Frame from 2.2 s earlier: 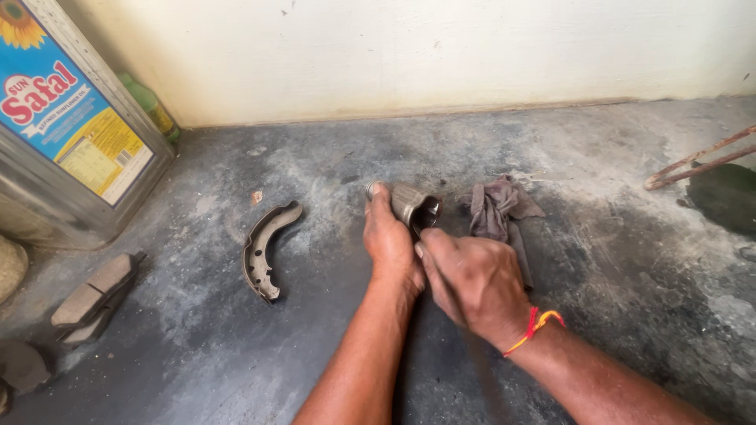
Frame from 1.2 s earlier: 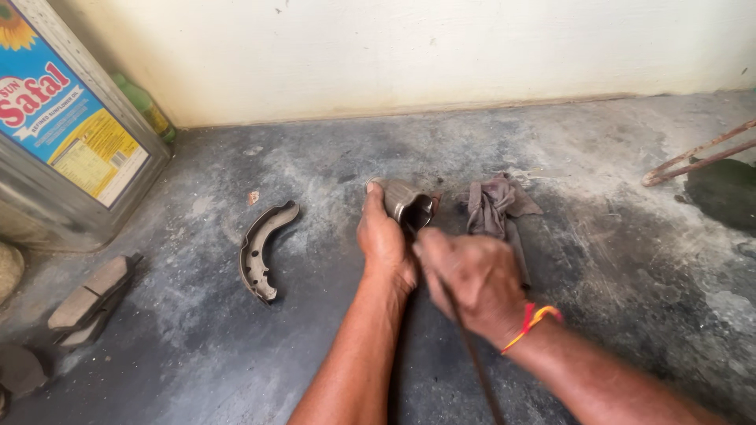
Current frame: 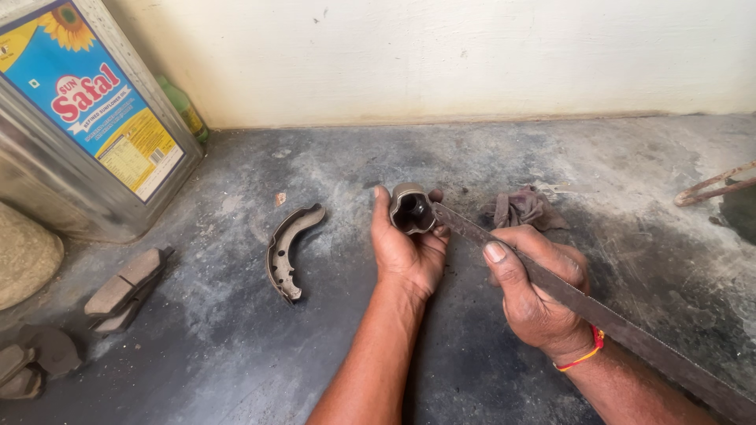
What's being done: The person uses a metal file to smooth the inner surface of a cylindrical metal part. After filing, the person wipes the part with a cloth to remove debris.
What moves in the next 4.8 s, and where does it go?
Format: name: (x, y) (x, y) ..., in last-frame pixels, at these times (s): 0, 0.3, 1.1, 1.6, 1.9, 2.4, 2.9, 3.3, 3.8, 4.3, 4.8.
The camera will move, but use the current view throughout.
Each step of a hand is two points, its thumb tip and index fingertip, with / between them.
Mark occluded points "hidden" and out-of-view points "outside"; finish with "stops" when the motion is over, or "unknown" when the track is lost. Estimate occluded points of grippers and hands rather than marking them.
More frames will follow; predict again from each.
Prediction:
hollow cylindrical metal part: (411, 208) (411, 205) (407, 208) (412, 209) (423, 209) (432, 208) (432, 214) stops
long flat metal file blade: (591, 311) (587, 309) (585, 312) (587, 315) (588, 318) (554, 314) (562, 300) (584, 298) (589, 287) stops
left hand: (373, 190)/(414, 189) (379, 194)/(418, 182) (364, 187)/(410, 186) (379, 201)/(417, 188) (390, 197)/(428, 189) (407, 198)/(417, 189) (409, 197)/(420, 186) (408, 193)/(430, 190) (403, 193)/(438, 196) (397, 188)/(435, 194) (389, 187)/(432, 194)
right hand: (496, 243)/(488, 243) (495, 245)/(488, 244) (490, 247)/(486, 247) (480, 243)/(474, 249) (458, 242)/(458, 246) (458, 238)/(461, 230) (462, 233)/(465, 232) (464, 236)/(462, 241) (462, 238)/(462, 248) (463, 240)/(466, 249) (464, 243)/(465, 256)

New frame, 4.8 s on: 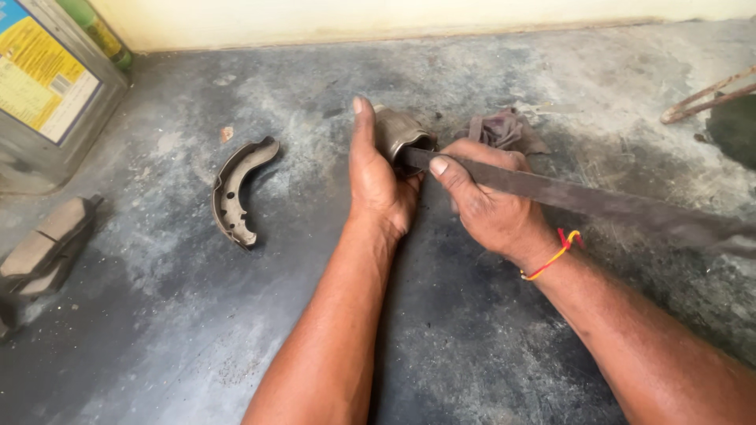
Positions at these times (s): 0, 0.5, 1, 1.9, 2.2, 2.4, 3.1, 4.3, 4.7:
long flat metal file blade: (580, 198) (585, 197) (580, 198) (539, 250) (546, 245) (531, 240) (516, 264) (543, 227) (569, 191)
left hand: (351, 96)/(403, 108) (358, 98)/(404, 107) (395, 111)/(410, 114) (385, 110)/(406, 117) stops
right hand: (439, 161)/(440, 176) (443, 159)/(446, 183) (440, 156)/(443, 174) (424, 178)/(434, 189) (428, 177)/(433, 190) (426, 167)/(437, 174) (437, 171)/(450, 175) (432, 159)/(433, 164) (435, 154)/(432, 159)

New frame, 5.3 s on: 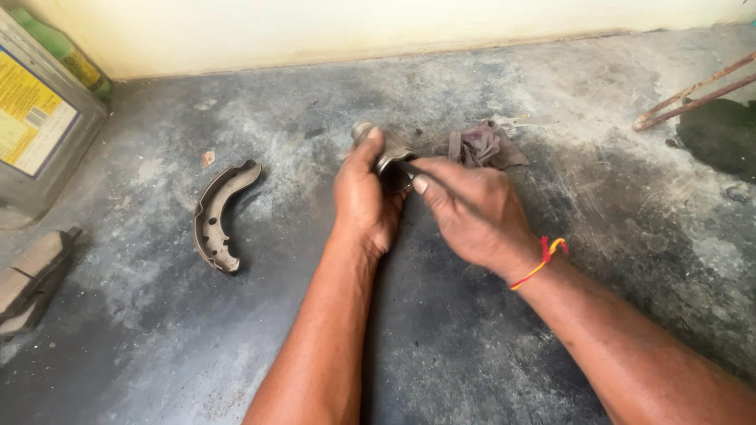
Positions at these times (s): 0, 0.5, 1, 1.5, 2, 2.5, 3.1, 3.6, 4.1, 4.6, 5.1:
hollow cylindrical metal part: (389, 156) (379, 154) (384, 146) (378, 148) (371, 143) (376, 154) (382, 148) stops
long flat metal file blade: (502, 242) (552, 214) (497, 256) (517, 244) (545, 224) (526, 240) (543, 190) (516, 253) (520, 232) (482, 246) (548, 186)
left hand: (371, 131)/(389, 130) (354, 133)/(380, 127) (356, 121)/(389, 128) (345, 130)/(378, 122) (335, 131)/(376, 123) (336, 122)/(387, 130) (345, 124)/(388, 128) stops
right hand: (414, 181)/(412, 163) (415, 183)/(403, 182) (413, 183)/(414, 176) (424, 174)/(423, 168) (426, 171)/(422, 172) (401, 179)/(401, 182) (426, 169)/(413, 170) (419, 175)/(418, 162) (419, 166)/(417, 161) (410, 175)/(407, 157) (427, 163)/(418, 176)

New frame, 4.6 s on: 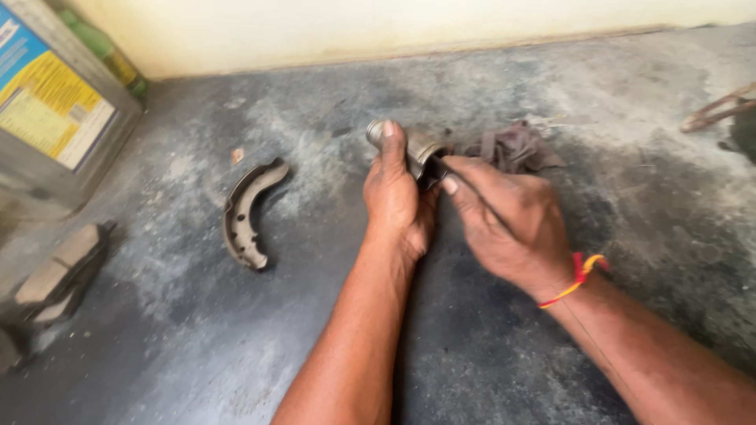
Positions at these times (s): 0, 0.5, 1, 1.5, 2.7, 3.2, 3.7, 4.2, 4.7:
long flat metal file blade: (523, 254) (594, 193) (552, 282) (518, 290) (575, 274) (584, 235) (585, 243) (583, 192) (584, 212)
left hand: (386, 127)/(414, 133) (386, 125)/(417, 136) (382, 130)/(416, 136) (373, 134)/(415, 141) (387, 130)/(426, 139) (386, 121)/(429, 135) (382, 118)/(423, 128) (379, 123)/(410, 123) (370, 128)/(418, 123)
right hand: (449, 178)/(446, 159) (464, 166)/(454, 179) (449, 201)/(445, 191) (433, 197)/(432, 181) (432, 197)/(429, 186) (443, 183)/(434, 183) (452, 177)/(446, 175) (486, 165)/(469, 170) (461, 164)/(446, 172)

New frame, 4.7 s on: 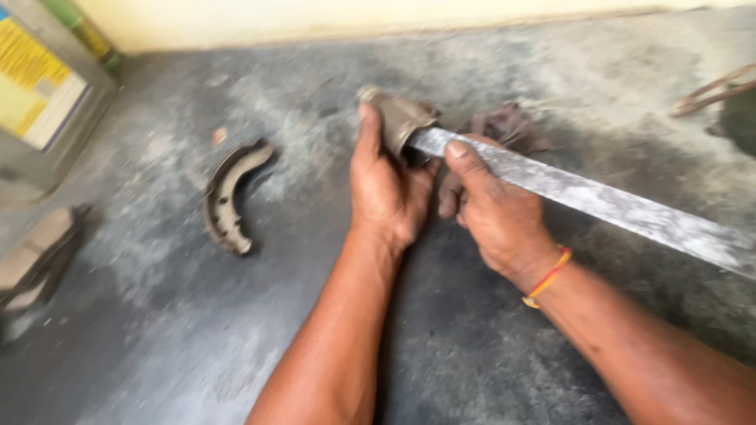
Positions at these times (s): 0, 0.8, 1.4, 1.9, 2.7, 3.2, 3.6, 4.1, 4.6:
hollow cylindrical metal part: (399, 120) (403, 125) (411, 128) (414, 128) (414, 130) (402, 134) (405, 126) (409, 121) (413, 125)
long flat metal file blade: (575, 192) (571, 186) (584, 201) (522, 255) (579, 193) (557, 220) (565, 211) (520, 248) (502, 265)
left hand: (357, 103)/(408, 99) (365, 100)/(408, 108) (378, 94)/(420, 114) (380, 99)/(425, 116) (376, 99)/(425, 111) (359, 110)/(411, 116) (362, 104)/(417, 110) (374, 105)/(425, 115) (376, 102)/(423, 108)
right hand: (453, 143)/(436, 151) (458, 154)/(443, 164) (444, 165)/(434, 162) (429, 169)/(428, 145) (445, 160)/(432, 165) (432, 156)/(427, 155) (436, 157)/(421, 165) (424, 165)/(427, 139) (424, 168)/(426, 143)

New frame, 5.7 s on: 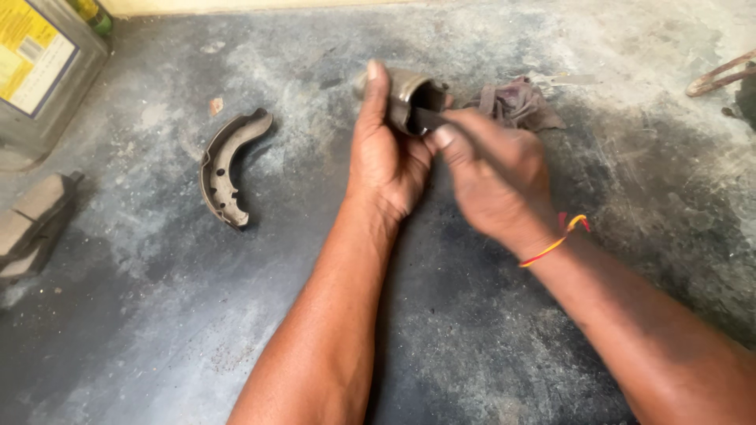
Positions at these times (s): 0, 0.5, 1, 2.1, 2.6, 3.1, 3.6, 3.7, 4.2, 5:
long flat metal file blade: (543, 218) (577, 184) (589, 135) (489, 235) (560, 193) (579, 175) (526, 221) (573, 183) (511, 230) (569, 198)
left hand: (368, 69)/(413, 77) (378, 65)/(419, 78) (383, 71)/(410, 70) (353, 73)/(402, 77) (351, 66)/(393, 74) (370, 67)/(411, 83) (363, 72)/(397, 84) (356, 71)/(396, 77) (360, 69)/(402, 79) (364, 66)/(402, 75)
right hand: (441, 133)/(441, 125) (454, 122)/(446, 126) (489, 106)/(472, 121) (425, 140)/(430, 126) (438, 130)/(432, 146) (445, 127)/(428, 136) (437, 124)/(438, 109) (434, 138)/(425, 148) (432, 127)/(433, 110) (438, 136)/(431, 146)

